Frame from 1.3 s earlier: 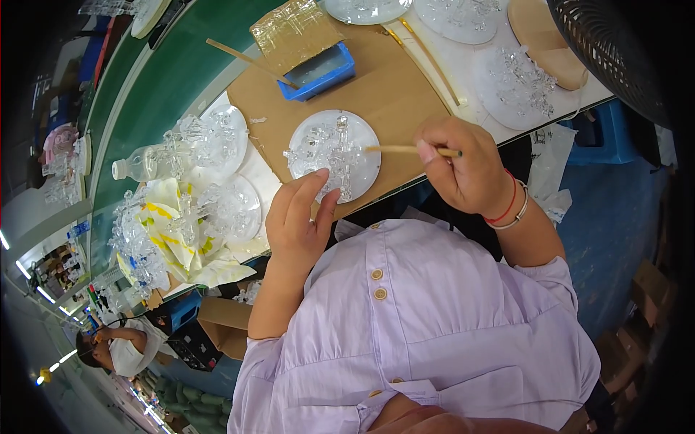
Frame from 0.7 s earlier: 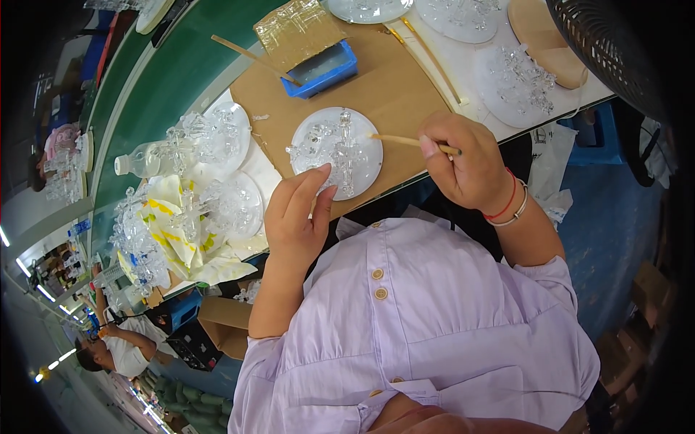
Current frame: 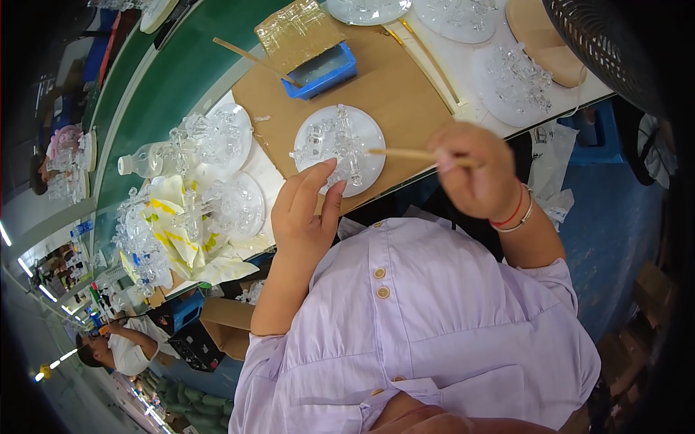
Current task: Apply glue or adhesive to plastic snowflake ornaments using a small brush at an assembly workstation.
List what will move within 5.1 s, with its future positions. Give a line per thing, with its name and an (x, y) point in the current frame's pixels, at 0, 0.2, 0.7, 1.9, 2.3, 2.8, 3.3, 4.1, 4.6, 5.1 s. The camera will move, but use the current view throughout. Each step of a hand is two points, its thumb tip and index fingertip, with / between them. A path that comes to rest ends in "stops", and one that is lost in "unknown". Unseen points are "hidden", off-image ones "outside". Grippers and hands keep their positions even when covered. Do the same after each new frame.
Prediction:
clear plastic ornament on round white base: (339, 150) (334, 153) (324, 145) (333, 144) (337, 143) hidden hidden (338, 144) stops
wooden-handled glue brush: (424, 156) (426, 66) (345, 42) (392, 112) (401, 102) (406, 111) (412, 135) (410, 144) (419, 138) (421, 157)
left hand: (336, 180)/(332, 161) (327, 178)/(325, 167) (329, 178)/(316, 155) (326, 178)/(319, 169) (333, 175)/(327, 165) unknown
right hand: (441, 154)/(441, 153) (455, 57)/(454, 55) (335, 30)/(346, 28) (396, 106)/(406, 100) (406, 93)/(416, 91) (409, 102)/(418, 98) (412, 121)/(423, 119) (411, 134)/(422, 132) (427, 131)/(436, 130) (424, 150)/(433, 150)

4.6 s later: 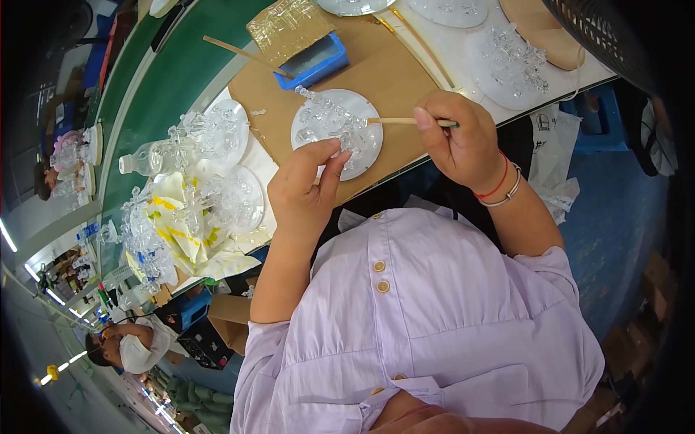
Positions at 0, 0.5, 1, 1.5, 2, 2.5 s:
clear plastic ornament on round white base: (337, 130) (336, 131) (337, 132) (343, 133) (166, 107) (188, 36)
wooden-handled glue brush: (409, 122) (413, 140) (411, 124) (475, 119) (466, 47) (389, 10)
left hand: (344, 154)/(333, 146) (344, 155)/(335, 146) (344, 157)/(334, 148) (312, 122)/(326, 97) (85, 156)/(71, 148) (159, 32)/(155, 30)
right hand: (418, 113)/(427, 112) (416, 134)/(425, 133) (414, 117)/(427, 116) (531, 116)/(529, 116) (565, 85)/(553, 76) (477, 70)/(464, 35)

